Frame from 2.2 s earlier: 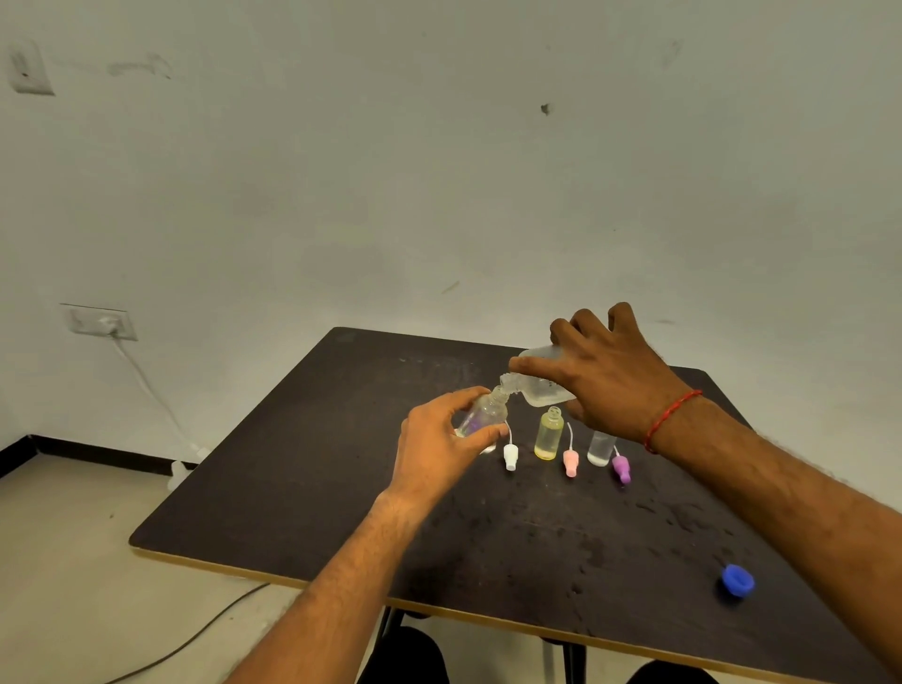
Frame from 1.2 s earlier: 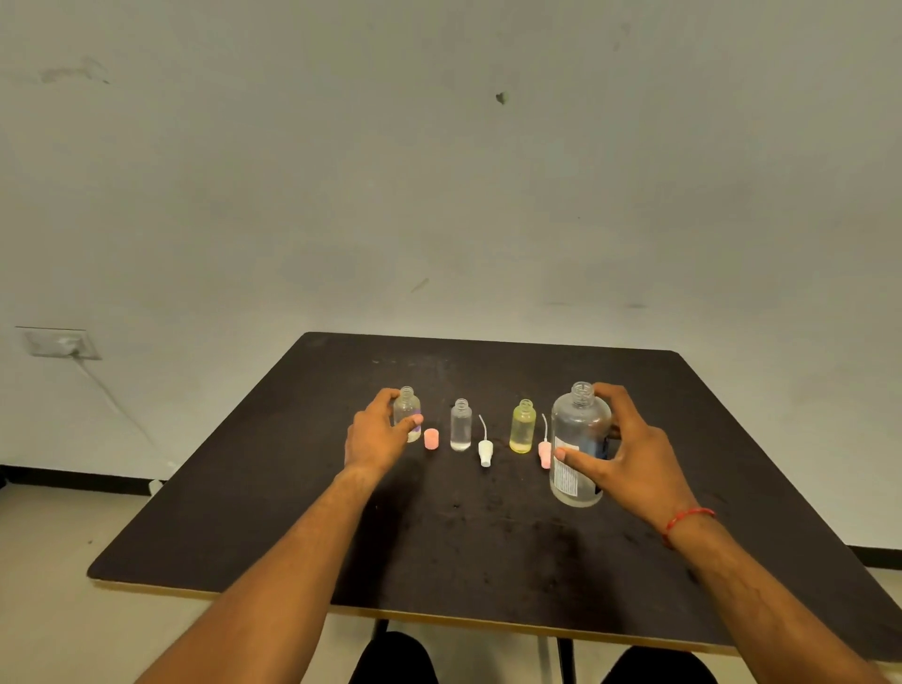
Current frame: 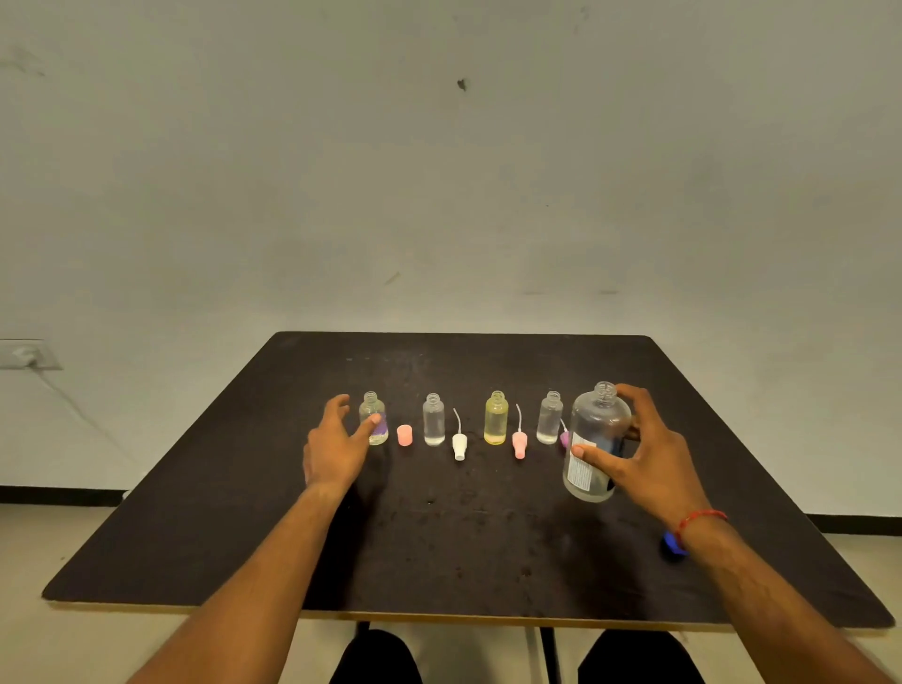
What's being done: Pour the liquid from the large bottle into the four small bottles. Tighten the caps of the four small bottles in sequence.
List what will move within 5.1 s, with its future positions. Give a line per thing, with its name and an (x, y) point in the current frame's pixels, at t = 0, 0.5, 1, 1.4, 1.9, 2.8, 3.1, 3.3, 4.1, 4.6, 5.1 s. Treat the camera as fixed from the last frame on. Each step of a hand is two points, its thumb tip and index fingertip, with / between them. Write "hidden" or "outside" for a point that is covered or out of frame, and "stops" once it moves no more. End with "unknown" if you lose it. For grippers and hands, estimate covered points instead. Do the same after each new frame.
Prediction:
large clear bottle with label: (596, 443) (664, 446) (676, 445) (674, 431) stops
small clear bottle: (550, 417) (550, 417) (550, 417) (550, 417) (549, 411) (529, 419) (526, 430) (522, 431) (536, 448) stops
purple spray cap with tube: (565, 440) (565, 440) (565, 440) (565, 440) (565, 440) (631, 397) (613, 414) (616, 409) (562, 418) stops
left hand: (375, 414)/(345, 398) (409, 417)/(411, 421) (538, 419)/(531, 412) (559, 421)/(531, 394) (562, 418)/(553, 416) (543, 422)/(538, 401) (543, 433)/(536, 407) (537, 436)/(532, 413) (561, 446)/(546, 421) (566, 445)/(552, 421) (572, 443)/(560, 419)
right hand: (572, 455)/(604, 392) (628, 454)/(674, 408) (635, 455)/(683, 414) (662, 452)/(717, 420) (574, 441)/(581, 434) (620, 400)/(624, 378) (610, 422)/(602, 395) (611, 420)/(609, 391) (553, 436)/(547, 419) (542, 425)/(556, 376) (555, 428)/(571, 377)

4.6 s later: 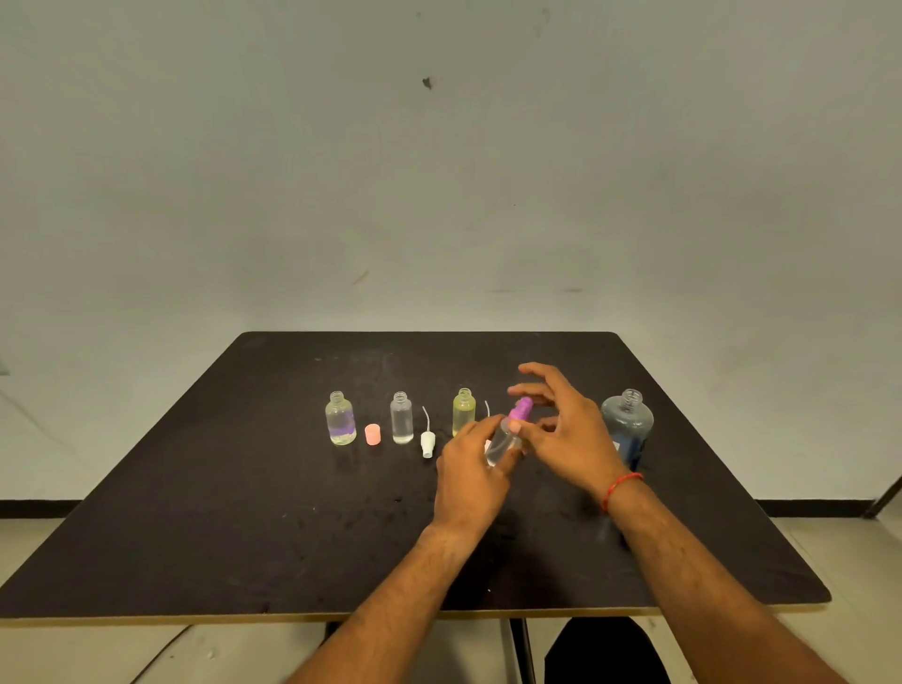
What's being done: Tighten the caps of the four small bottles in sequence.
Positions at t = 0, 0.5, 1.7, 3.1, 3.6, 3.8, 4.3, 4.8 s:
small clear bottle: (502, 441) (506, 441) (525, 437) (526, 412) (526, 412) (526, 412) (526, 412) hidden
small yellowish bottle: (464, 412) (464, 412) (464, 412) (463, 404) (459, 407) (462, 410) (466, 419) (482, 435)
purple spray cap with tube: (520, 410) (523, 411) (538, 406) (530, 381) stops
pink spray cap with tube: hidden hidden hidden (486, 436) (505, 429) (534, 408) (537, 401) (500, 403)
left hand: (527, 440)/(515, 417) (533, 438)/(522, 415) (538, 438)/(541, 418) (480, 416)/(471, 403) (473, 416)/(467, 403) (477, 421)/(468, 401) (483, 426)/(472, 399) (504, 435)/(493, 410)
right hand: (503, 421)/(517, 372) (516, 424)/(531, 373) (528, 418)/(528, 403) (496, 426)/(506, 416) (499, 432)/(507, 432) (525, 413)/(527, 400) (532, 410)/(526, 390) (506, 418)/(489, 396)

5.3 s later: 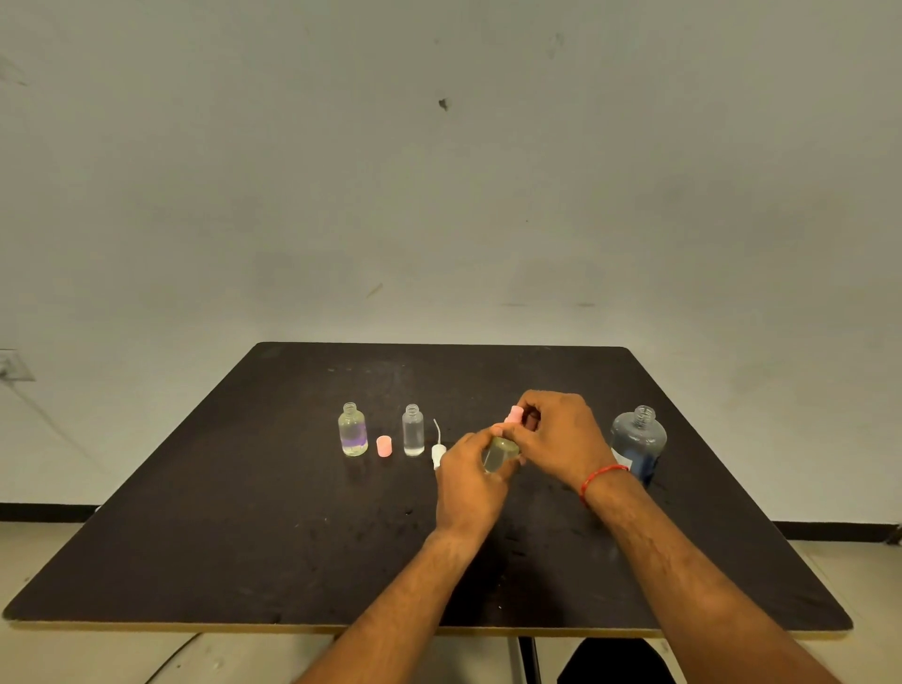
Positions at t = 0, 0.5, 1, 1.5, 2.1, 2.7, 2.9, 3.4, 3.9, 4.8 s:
small yellowish bottle: (499, 453) (503, 448) (503, 439) (503, 440) (506, 445) (508, 449) (506, 446) (494, 430) (491, 431) (485, 429)
pink spray cap with tube: (513, 417) (515, 414) (516, 409) (517, 413) (516, 416) (514, 420) (515, 417) (501, 406) (494, 403) (492, 403)
left hand: (524, 455)/(511, 427) (527, 451)/(515, 426) (529, 438)/(519, 422) (529, 440)/(518, 425) (528, 446)/(519, 425) (531, 452)/(519, 430) (524, 448)/(519, 441) (510, 434)/(507, 424) (485, 441)/(467, 413) (419, 445)/(399, 428)
right hand: (497, 426)/(511, 422) (500, 426)/(506, 413) (509, 423)/(517, 377) (510, 426)/(517, 380) (512, 427)/(512, 386) (513, 434)/(508, 398) (508, 433)/(522, 407) (495, 417)/(498, 396) (489, 412)/(488, 395) (440, 456)/(453, 447)

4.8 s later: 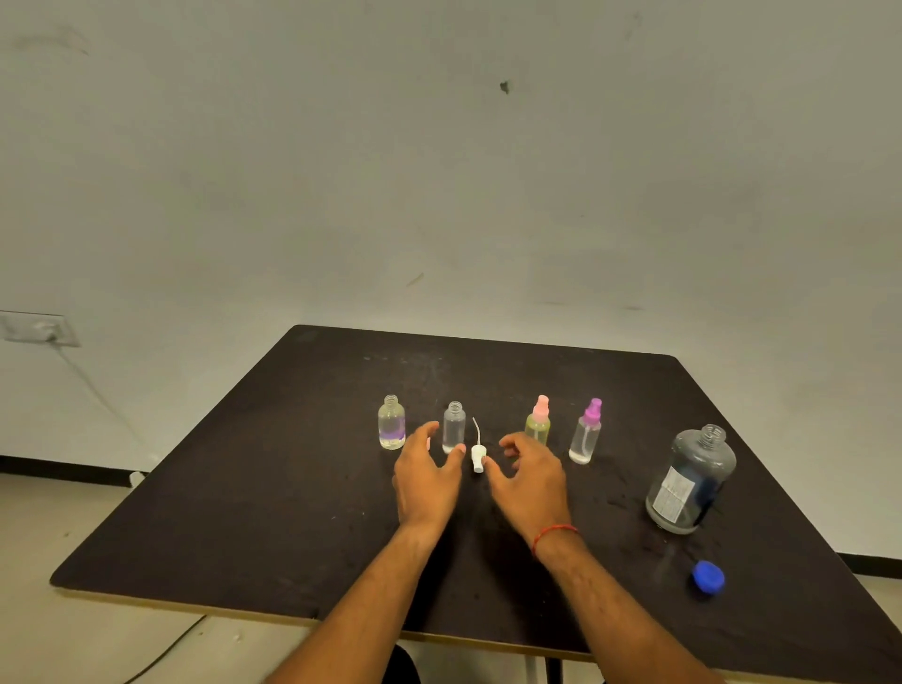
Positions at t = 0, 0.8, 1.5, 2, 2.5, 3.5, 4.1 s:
small clear bottle: (454, 427) (454, 423) (467, 430) (490, 442) (495, 451) stops
white spray cap with tube: (479, 457) (487, 449) (564, 404) (535, 417) (517, 417) stops
left hand: (461, 446)/(441, 426) (467, 431)/(460, 419) (484, 436)/(472, 410) (506, 449)/(498, 419) (515, 454)/(505, 425) stops
right hand: (484, 459)/(497, 450) (483, 448)/(487, 446) (553, 413)/(555, 387) (534, 428)/(521, 407) (501, 427)/(509, 416) (493, 426)/(515, 389) (506, 429)/(501, 391)

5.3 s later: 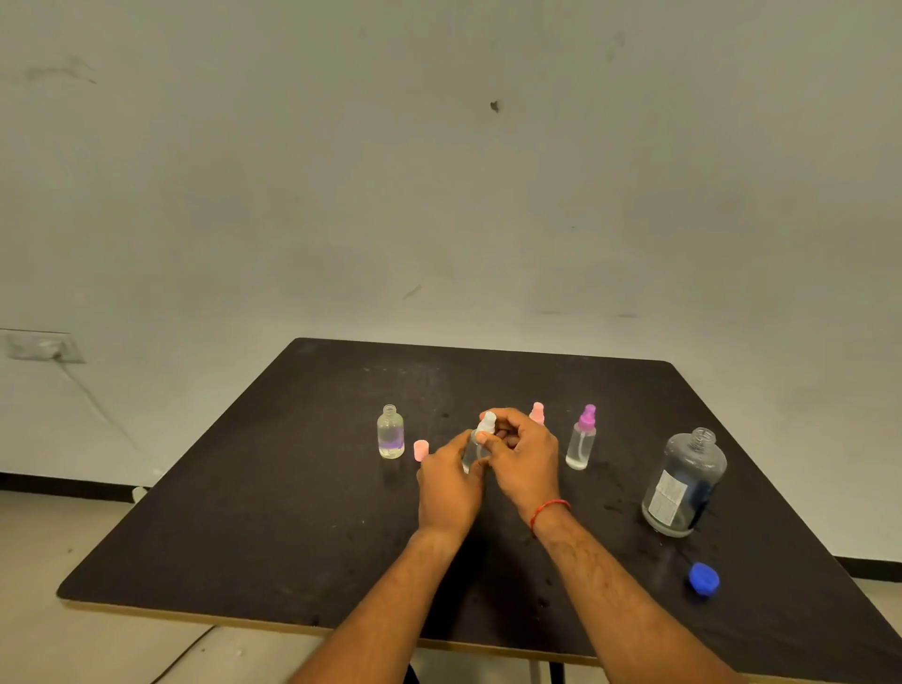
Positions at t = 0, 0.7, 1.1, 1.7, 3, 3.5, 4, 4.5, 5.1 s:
small bottle with purple label: (390, 432) (390, 432) (390, 432) (390, 432) (397, 432) (418, 439) stops
small clear bottle: (475, 450) (477, 428) (476, 431) (474, 435) (474, 435) hidden hidden hidden hidden
white spray cap with tube: (486, 423) (483, 406) (482, 407) (475, 403) stops
small pink screw cap: (421, 450) (421, 450) (421, 450) hidden (422, 440) (437, 415) (423, 410) stops
left hand: (484, 452)/(488, 439) (483, 437)/(484, 424) (478, 438)/(481, 425) (466, 441)/(450, 420) (412, 441)/(396, 423) (431, 449)/(417, 422) stops
right hand: (479, 436)/(481, 417) (473, 420)/(477, 398) (478, 417)/(478, 403) (479, 432)/(488, 409) (417, 444)/(423, 438) (443, 423)/(434, 401) (420, 411)/(420, 402) (431, 419)/(416, 395) (426, 414)/(422, 394)

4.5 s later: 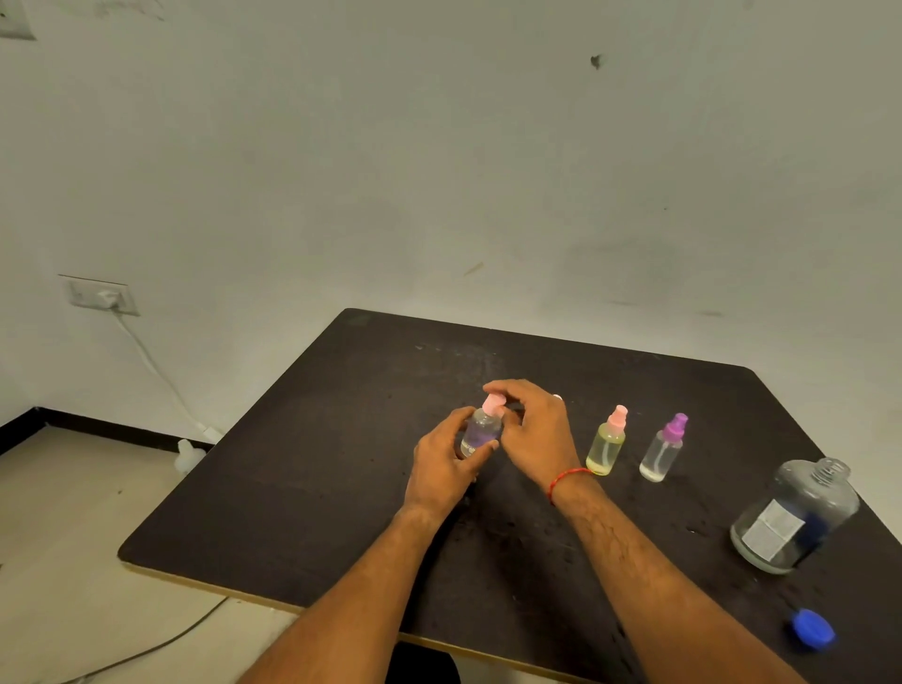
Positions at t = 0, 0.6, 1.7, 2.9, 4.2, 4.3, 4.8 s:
right hand: (502, 413)/(488, 385) (498, 407)/(494, 384) (497, 408)/(491, 385) (496, 415)/(487, 397) (489, 429)/(485, 403) (486, 430)/(483, 403) (470, 434)/(478, 407)

